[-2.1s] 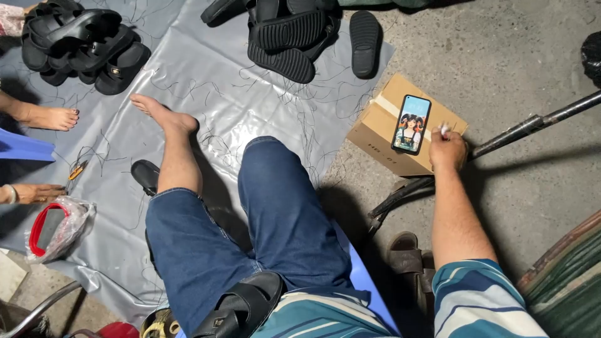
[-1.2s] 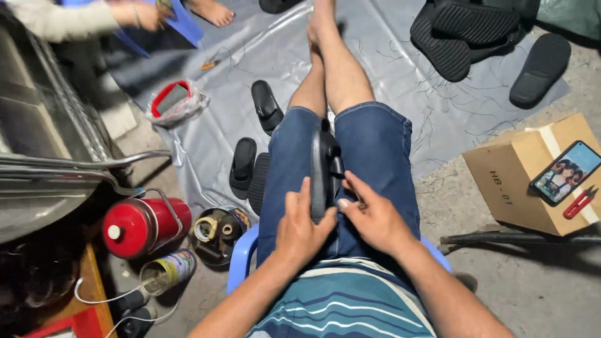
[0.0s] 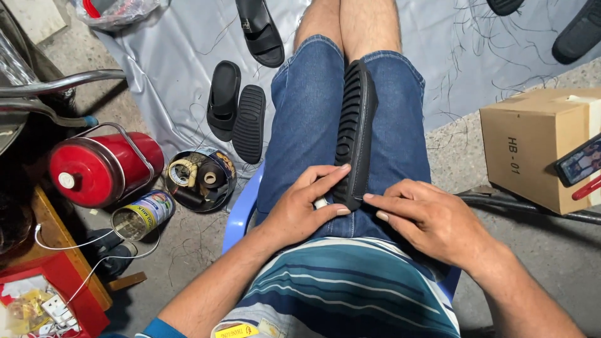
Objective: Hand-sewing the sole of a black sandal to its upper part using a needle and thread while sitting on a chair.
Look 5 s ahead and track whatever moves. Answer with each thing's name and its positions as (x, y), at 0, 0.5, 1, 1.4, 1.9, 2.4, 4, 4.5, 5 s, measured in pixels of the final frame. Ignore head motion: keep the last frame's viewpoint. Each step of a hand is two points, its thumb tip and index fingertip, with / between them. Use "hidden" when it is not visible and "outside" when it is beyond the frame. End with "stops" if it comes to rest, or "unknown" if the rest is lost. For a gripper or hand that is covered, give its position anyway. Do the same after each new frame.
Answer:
wooden-handled sewing awl: (370, 201) (369, 204) (368, 205) (372, 201) (370, 201) (337, 203) hidden (462, 194) (430, 193)
left hand: (345, 211)/(347, 167) (348, 212)/(350, 170) (348, 213)/(351, 171) (353, 211)/(352, 169) (358, 213)/(354, 168) (353, 266)/(314, 168) (322, 210)/(357, 186) (188, 167)/(197, 143) unknown
right hand: (386, 216)/(365, 198) (380, 218)/(364, 203) (384, 211)/(363, 201) (381, 209)/(367, 199) (367, 203)/(364, 196) (343, 229)/(320, 207) (465, 210)/(429, 177) (437, 199)/(441, 193) (410, 199)/(404, 190)

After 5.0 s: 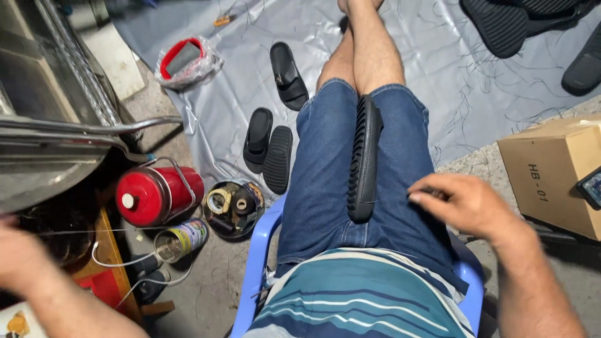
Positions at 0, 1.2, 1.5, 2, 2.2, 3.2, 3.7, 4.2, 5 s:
wooden-handled sewing awl: (432, 193) outside outside (462, 145) (385, 189) (371, 199) stops
black sewing thread: hidden (377, 66) (378, 60) (401, 146) (388, 150) (395, 159) (395, 159) (390, 163) (334, 187)
right hand: (413, 199)/(409, 193) (384, 12)/(383, 4) (380, 4)/outside (448, 157)/(448, 135) (376, 202)/(367, 179) (388, 206)/(365, 193) (389, 207)/(365, 193) (381, 207)/(360, 194) (379, 210)/(365, 193)

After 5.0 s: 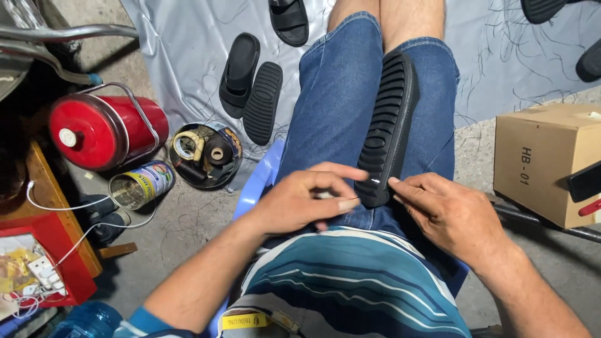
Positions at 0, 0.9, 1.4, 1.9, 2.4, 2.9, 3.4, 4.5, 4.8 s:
black slide sandal: (387, 128) (399, 130) (406, 137) (396, 138) (402, 138) (399, 138) (403, 138) (401, 139) (396, 138)
wooden-handled sewing awl: (393, 189) (451, 200) (425, 212) (419, 208) (413, 204) (406, 205) (405, 180) (407, 176) (442, 195)
black sewing thread: (368, 180) (414, 187) (401, 201) (466, 182) (443, 166) (445, 171) (397, 181) (392, 181) (308, 162)
left hand: (350, 205)/(356, 203) (381, 197)/(397, 171) (386, 198)/(389, 193) (371, 213)/(376, 210) (374, 215)/(381, 212) (373, 213)/(379, 210) (367, 216)/(384, 206) (363, 195)/(374, 177) (244, 127)/(251, 130)
right hand: (402, 201)/(390, 181) (465, 220)/(436, 183) (407, 208)/(403, 208) (481, 200)/(459, 198) (400, 214)/(397, 193) (408, 212)/(406, 205) (402, 178)/(402, 176) (397, 175)/(402, 172) (434, 218)/(417, 187)

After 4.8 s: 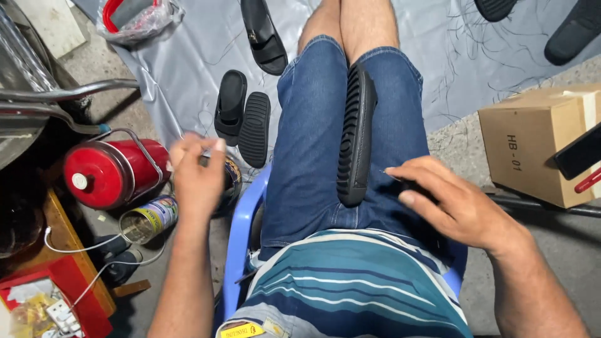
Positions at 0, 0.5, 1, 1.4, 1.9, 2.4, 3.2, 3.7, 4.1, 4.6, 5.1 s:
black slide sandal: (356, 134) (356, 131) (353, 124) (348, 122) (352, 126) (356, 126) stops
wooden-handled sewing awl: (406, 179) (372, 178) (368, 179) (366, 177) (368, 177) (368, 177) (399, 178) (392, 192) (391, 184) (390, 173) (412, 170)
black sewing thread: (282, 167) hidden hidden hidden hidden hidden (369, 176) (365, 188) (384, 167) (409, 138) (413, 143)
left hand: (223, 144)/(231, 147) (350, 192)/(348, 180) (351, 191)/(353, 180) (349, 191)/(349, 179) (311, 195)/(317, 194) (339, 184)/(359, 164) (361, 176)/(365, 173) (353, 200)/(356, 197) (338, 195)/(347, 167) (347, 212)/(358, 186) (306, 171)/(321, 159)
right hand: (402, 202)/(383, 176) (388, 184)/(365, 176) (385, 195)/(363, 179) (371, 183)/(360, 174) (375, 189)/(361, 170) (379, 193)/(360, 170) (385, 190)/(378, 161) (378, 196)/(378, 192) (462, 155)/(469, 126) (370, 165)/(367, 163) (403, 177)/(400, 163)

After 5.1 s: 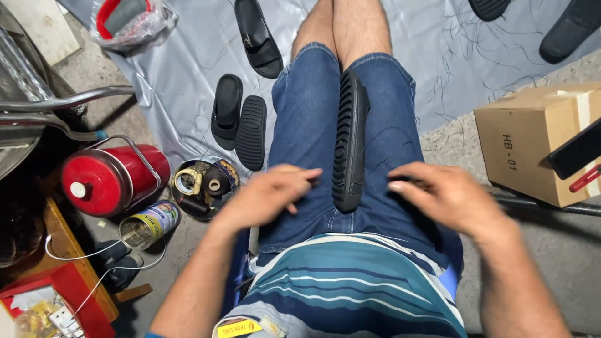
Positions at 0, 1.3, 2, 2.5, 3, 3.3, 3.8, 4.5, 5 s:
wooden-handled sewing awl: (404, 179) (363, 181) (363, 183) (369, 185) (411, 181) (391, 176) (566, 156) (374, 168) (378, 175)
black sewing thread: (404, 153) hidden hidden (386, 146) (373, 163) (366, 173) (439, 182) hidden hidden
left hand: (299, 182)/(315, 169) (346, 199)/(347, 182) (341, 199)/(350, 191) (328, 188)/(357, 168) (354, 181)/(359, 179) (348, 192)/(353, 189) (336, 202)/(342, 195) (316, 248)/(332, 255) (327, 190)/(342, 173)
right hand: (395, 187)/(392, 172) (370, 184)/(358, 177) (365, 189)/(357, 179) (391, 196)/(369, 174) (388, 199)/(379, 157) (373, 181)/(386, 187) (585, 112)/(585, 110) (360, 166)/(358, 162) (364, 172)/(361, 167)

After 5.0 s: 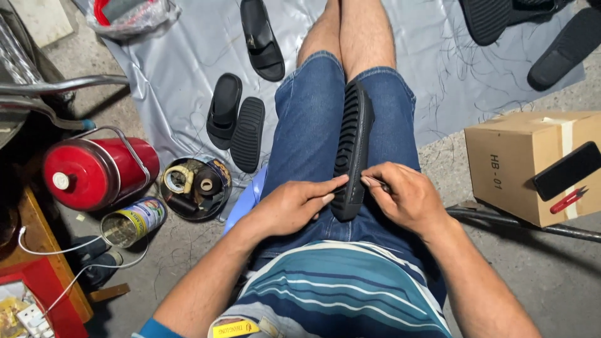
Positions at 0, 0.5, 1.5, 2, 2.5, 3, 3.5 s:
black slide sandal: (352, 150) (352, 149) (350, 142) (350, 147) (350, 170) (345, 164) (350, 162)
wooden-handled sewing awl: (380, 184) (373, 185) (364, 183) (365, 191) (362, 219) (354, 220) (355, 217)
left hand: (329, 196)/(344, 179) (331, 194)/(334, 176) (346, 201)/(345, 184) (351, 212)/(352, 197) (339, 243)/(343, 231) (294, 240)/(301, 235) (327, 229)/(340, 206)
right hand: (366, 180)/(364, 175) (386, 192)/(366, 181) (376, 189)/(359, 181) (371, 197)/(362, 188) (369, 229)/(359, 211) (359, 237)/(350, 214) (360, 228)/(350, 217)

